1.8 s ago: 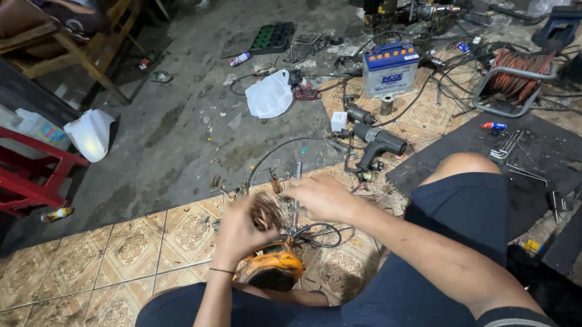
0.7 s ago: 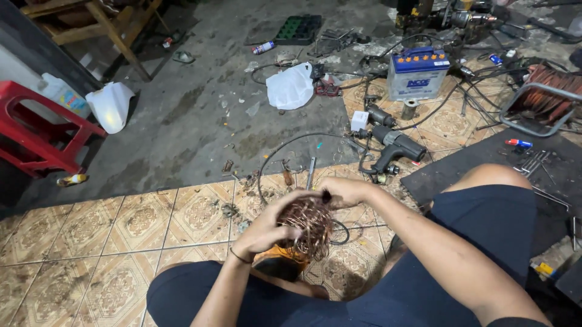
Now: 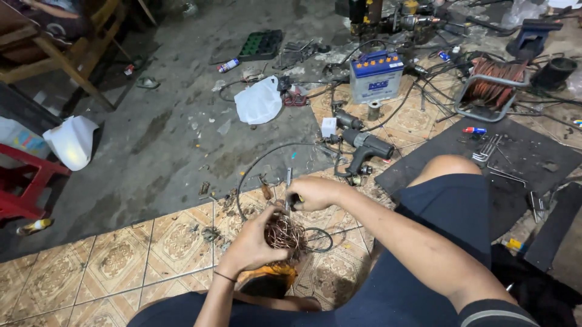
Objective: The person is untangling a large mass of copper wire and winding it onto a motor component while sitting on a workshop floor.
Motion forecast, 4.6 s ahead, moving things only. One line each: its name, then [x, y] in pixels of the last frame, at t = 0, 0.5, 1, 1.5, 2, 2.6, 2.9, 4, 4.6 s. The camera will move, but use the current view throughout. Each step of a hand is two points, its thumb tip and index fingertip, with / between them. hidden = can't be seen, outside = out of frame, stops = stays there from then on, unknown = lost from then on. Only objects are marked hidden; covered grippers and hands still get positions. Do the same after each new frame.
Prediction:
tangled ball of copper wire: [285, 233] [233, 202] [180, 156] [125, 162] [197, 188] [163, 178] [190, 184] [202, 185] [196, 193]
left hand: [285, 253]/[281, 207] [257, 209]/[221, 181] [204, 153]/[141, 143] [106, 174]/[102, 170] [150, 186]/[189, 173] [184, 193]/[134, 142] [214, 195]/[169, 157] [167, 181]/[196, 176] [209, 198]/[178, 169]
right hand: [301, 207]/[297, 204] [293, 202]/[289, 185] [264, 121]/[270, 128] [180, 176]/[181, 175] [246, 202]/[258, 201] [165, 137]/[158, 116] [203, 159]/[200, 146] [259, 206]/[272, 204] [220, 158]/[220, 153]

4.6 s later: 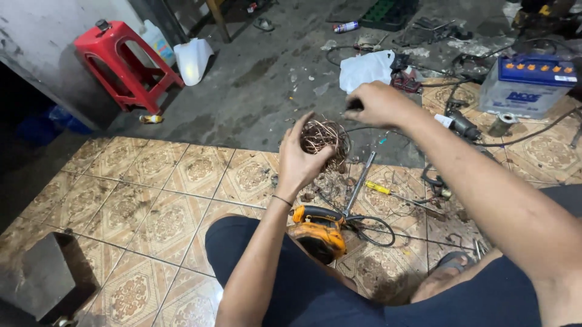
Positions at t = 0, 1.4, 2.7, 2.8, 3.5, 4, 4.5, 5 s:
tangled ball of copper wire: [324, 141] [346, 167] [337, 197] [339, 193] [298, 127] [318, 140] [319, 139] [285, 127]
left hand: [335, 151]/[317, 112] [340, 157]/[367, 129] [332, 222]/[361, 169] [331, 222]/[363, 166] [320, 136]/[278, 98] [317, 129]/[286, 122] [291, 125]/[313, 129] [258, 119]/[273, 116]
right hand: [349, 116]/[350, 112] [359, 181]/[360, 177] [364, 166]/[365, 172] [373, 145]/[380, 154] [339, 159]/[331, 150] [342, 164]/[343, 156] [331, 189]/[341, 196] [365, 169]/[360, 180]

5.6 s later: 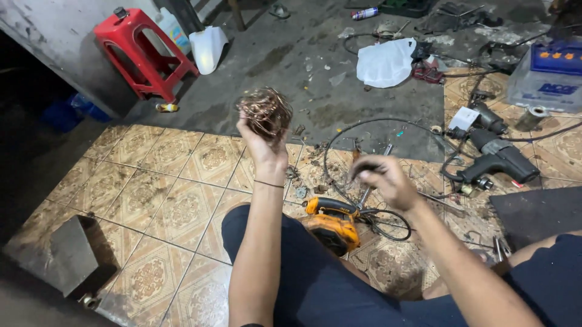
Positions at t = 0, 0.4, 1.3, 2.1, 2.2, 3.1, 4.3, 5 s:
tangled ball of copper wire: [266, 114] [317, 142] [346, 151] [290, 127] [290, 131] [344, 201] [374, 191] [351, 166]
left hand: [235, 110]/[253, 105] [283, 123]/[324, 115] [356, 181]/[358, 112] [328, 128]/[265, 112] [320, 135]/[259, 113] [318, 201]/[347, 146] [378, 225]/[386, 146] [360, 189]/[351, 119]
right hand: [359, 171]/[351, 173] [379, 167]/[379, 164] [385, 125]/[380, 127] [365, 164]/[353, 124] [342, 186]/[343, 153] [376, 182]/[383, 176] [417, 131]/[399, 126] [426, 160]/[416, 156]

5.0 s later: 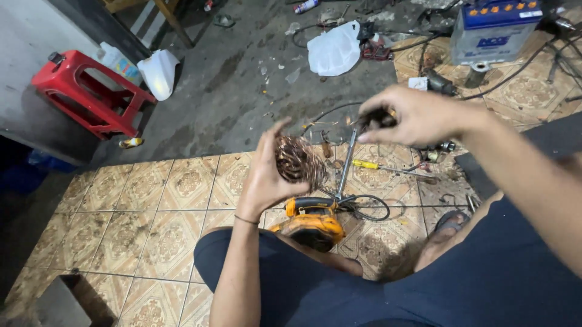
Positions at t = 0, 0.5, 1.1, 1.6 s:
tangled ball of copper wire: [298, 162] [253, 133] [264, 146] [329, 229]
left hand: [313, 183]/[288, 116] [265, 131]/[212, 115] [226, 157]/[251, 141] [337, 265]/[331, 158]
right hand: [367, 140]/[359, 138] [302, 174]/[297, 150] [323, 186]/[321, 175] [365, 156]/[374, 152]

